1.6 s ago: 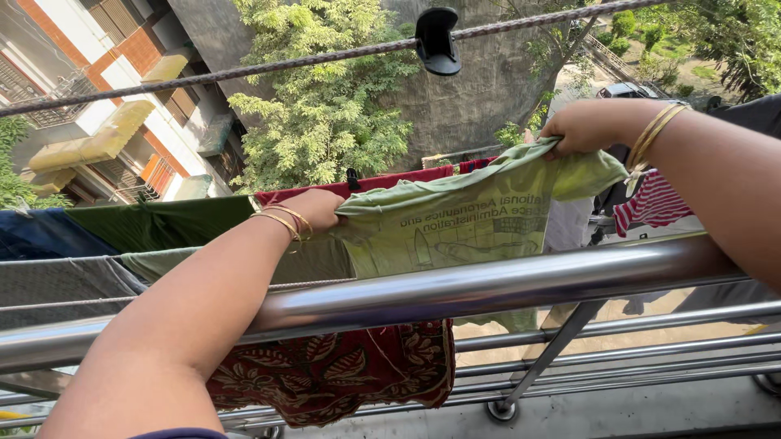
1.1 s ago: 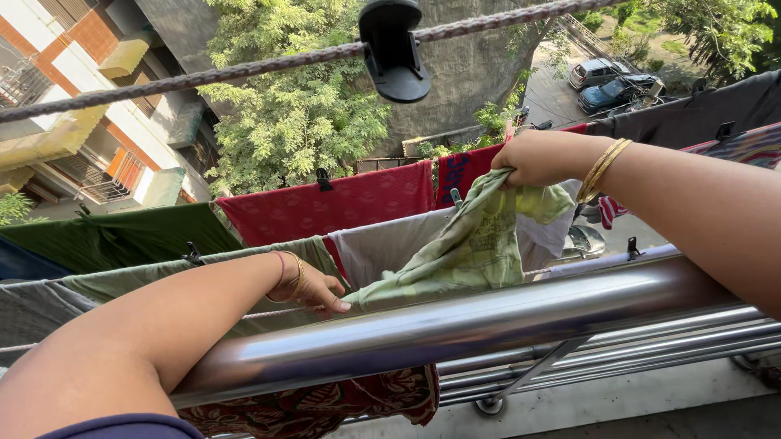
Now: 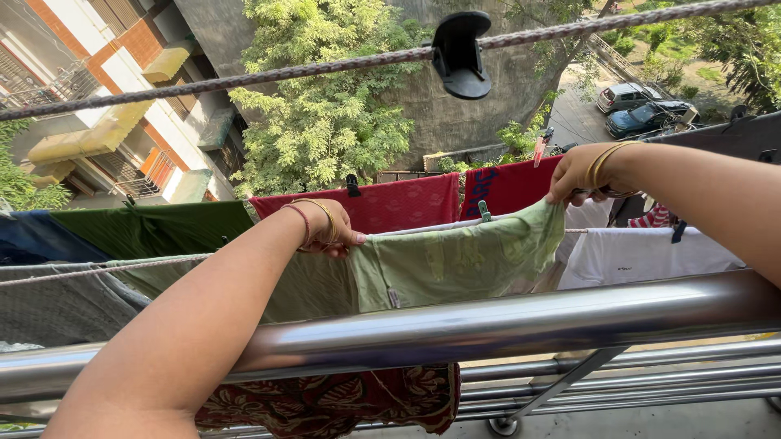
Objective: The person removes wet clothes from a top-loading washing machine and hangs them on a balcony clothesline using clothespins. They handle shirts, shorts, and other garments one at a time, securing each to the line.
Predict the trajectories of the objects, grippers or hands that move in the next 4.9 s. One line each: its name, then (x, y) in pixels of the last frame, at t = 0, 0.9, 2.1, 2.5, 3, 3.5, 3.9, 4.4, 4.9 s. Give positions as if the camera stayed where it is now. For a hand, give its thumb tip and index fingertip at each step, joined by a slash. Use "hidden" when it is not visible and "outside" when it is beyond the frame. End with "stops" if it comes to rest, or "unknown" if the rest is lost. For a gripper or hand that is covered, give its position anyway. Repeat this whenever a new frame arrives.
light green printed T-shirt: (458, 259) (454, 283) (451, 261) (445, 267) (440, 249) (433, 248) (453, 298) stops
black clothespin: hidden (600, 227) (605, 210) (544, 198) (453, 190) (463, 217) (465, 288) hidden hidden
left hand: (364, 240)/(347, 250) (360, 278)/(361, 266) (343, 257)/(343, 250) (347, 249)/(347, 249) (348, 221)/(349, 218) (360, 223)/(359, 217) (347, 286)/(364, 285) (535, 168)/(563, 133) outside
right hand: (549, 202)/(557, 205) (558, 247)/(569, 251) (566, 217)/(580, 221) (519, 190)/(508, 188) (448, 198)/(448, 180) (468, 241)/(453, 204) (495, 234)/(476, 202) (596, 181)/(609, 127) outside

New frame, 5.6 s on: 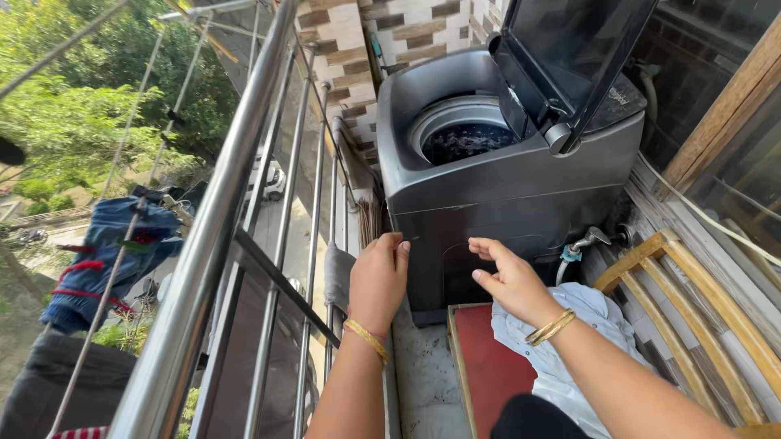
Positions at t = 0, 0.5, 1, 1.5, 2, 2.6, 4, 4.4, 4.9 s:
blue striped child's pants: hidden hidden (514, 198) (514, 198) (514, 198) (482, 239) (343, 266) (343, 329) (343, 360)
maroon child's pants: hidden hidden (472, 203) (462, 181) (462, 107) (518, 213) (456, 256) (415, 307) (426, 296)
left hand: (404, 242)/(399, 237) (430, 182)/(427, 175) (432, 169)/(433, 149) (436, 161)/(440, 147) (429, 162)/(433, 153) (430, 161)/(435, 157) (306, 251)/(297, 260) (303, 389)/(306, 334) (259, 354)/(236, 336)
right hand: (476, 271)/(472, 240) (506, 170)/(493, 162) (503, 183)/(491, 184) (456, 198)/(454, 193) (462, 113)/(453, 109) (492, 244)/(491, 246) (389, 222)/(359, 195) (347, 220)/(334, 213) (364, 236)/(352, 229)

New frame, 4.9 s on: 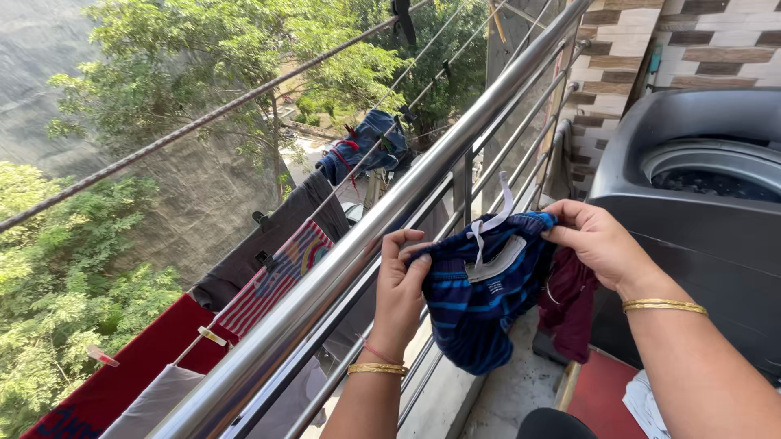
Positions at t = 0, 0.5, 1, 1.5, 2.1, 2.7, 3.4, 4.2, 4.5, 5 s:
blue striped child's pants: (482, 290) (444, 369) (457, 344) (463, 358) (449, 262) (495, 27) (329, 227) (321, 240) (331, 231) (334, 273)
maroon child's pants: (567, 299) (510, 388) (558, 324) (556, 329) (515, 267) (561, 104) (448, 194) (471, 202) (471, 205) (485, 214)
left hand: (427, 257)/(420, 237) (450, 307)/(471, 295) (393, 320)/(390, 322) (415, 310)/(400, 295) (492, 286)/(445, 230) (424, 63)/(420, 53) (316, 255)/(306, 241) (269, 261)/(267, 261) (278, 267)/(277, 268) (277, 308)/(280, 298)
right hand: (541, 229)/(533, 219) (484, 319)/(472, 307) (501, 295)/(497, 279) (502, 270)/(495, 250) (451, 168)/(446, 163) outside (345, 160)/(325, 142) (349, 139)/(335, 131) (321, 150)/(316, 144) (376, 199)/(380, 195)

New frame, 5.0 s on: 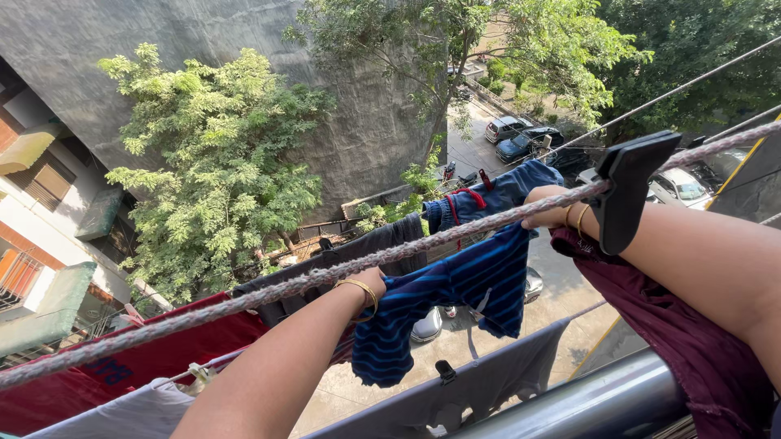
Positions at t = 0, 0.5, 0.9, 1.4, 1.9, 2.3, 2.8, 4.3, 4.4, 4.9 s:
blue striped child's pants: (445, 290) (438, 285) (429, 294) (427, 292) (431, 293) (427, 294) (443, 269) (504, 249) stops
maroon child's pants: (671, 323) (652, 319) (651, 316) (652, 316) (653, 320) (641, 324) (638, 315) (621, 303) (612, 289) (612, 223)
dark green clothespin: hidden hidden hidden hidden hidden (510, 255) (515, 232) (480, 243) hidden hidden
left hand: (378, 288)/(384, 279) (380, 291)/(388, 288) (382, 298)/(390, 293) (382, 296)/(387, 291) (385, 292)/(385, 280) (378, 292)/(380, 284) (375, 271)/(379, 266) (434, 238)/(421, 240) (491, 229)/(468, 226) (578, 101)/(577, 101)
right hand: (528, 229)/(535, 225) (505, 216)/(512, 215) (508, 234)/(522, 233) (501, 213)/(505, 206) (495, 258)/(505, 256) (502, 248)/(513, 247) (503, 220)/(512, 219) (479, 190)/(486, 169) (487, 140)/(492, 131) (624, 189)/(640, 124)

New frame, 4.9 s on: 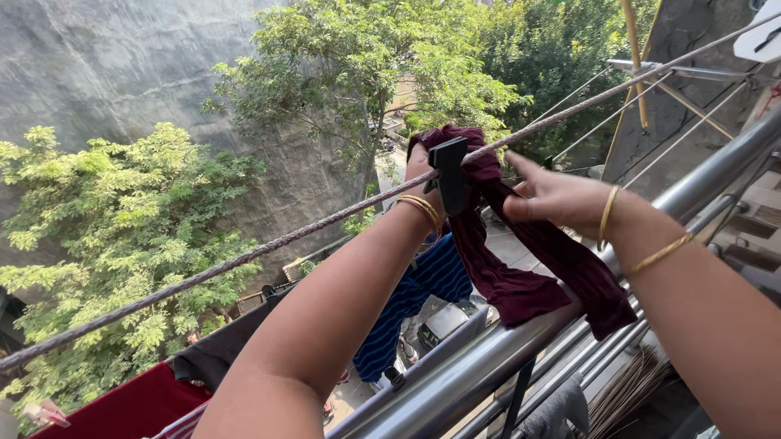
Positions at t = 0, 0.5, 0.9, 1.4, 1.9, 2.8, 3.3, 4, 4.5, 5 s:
maroon child's pants: (506, 238) (515, 160) (450, 135) (387, 192) (400, 231) (415, 203) (444, 199) (414, 227) (433, 237) (433, 229)
dark plastic clothespin: hidden hidden hidden (479, 214) (489, 209) (453, 138) (484, 126) (453, 137) (459, 159) (465, 181)
left hand: (457, 142)/(457, 141) (470, 79)/(468, 67) (387, 98)/(380, 87) (370, 145)/(370, 140) (389, 171)/(394, 169) (378, 197)/(371, 179) (404, 202)/(411, 186) (378, 234)/(377, 223) (395, 247)/(393, 239) (394, 249)/(392, 238)
right hand: (503, 209)/(509, 154) (528, 205)/(527, 192) (534, 137)/(526, 130) (445, 185)/(450, 173) (474, 206)/(469, 205) (450, 151)/(443, 141) (482, 145)/(475, 130) (451, 152)/(453, 134) (459, 186)/(457, 186) (461, 172)/(458, 180)

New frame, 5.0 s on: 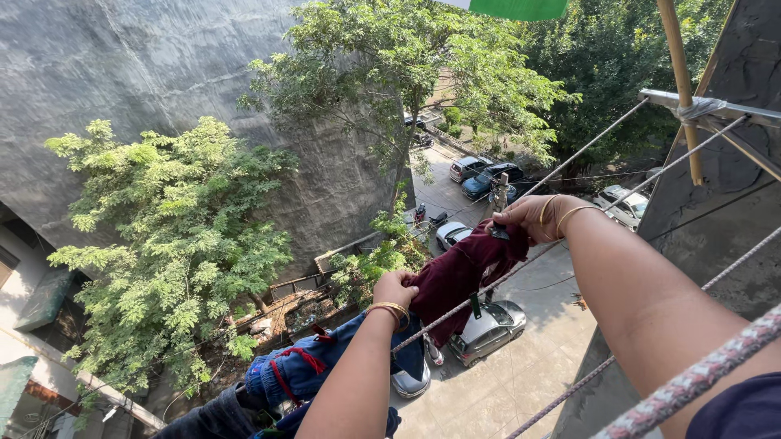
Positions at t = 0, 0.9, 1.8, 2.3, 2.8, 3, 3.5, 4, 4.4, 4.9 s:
maroon child's pants: (461, 271) (462, 263) (455, 283) (486, 243) (486, 243) (486, 243) hidden hidden hidden hidden
dark plastic clothespin: (498, 230) (492, 189) (442, 249) (477, 245) (532, 238) hidden hidden hidden hidden hidden
left hand: (417, 292)/(416, 279) (417, 291)/(414, 285) (413, 290)/(410, 286) (465, 237)/(460, 229) outside outside outside outside outside outside
right hand: (495, 215)/(491, 223) (482, 199)/(491, 188) (451, 264)/(439, 247) (559, 224)/(543, 197) outside outside outside outside outside outside

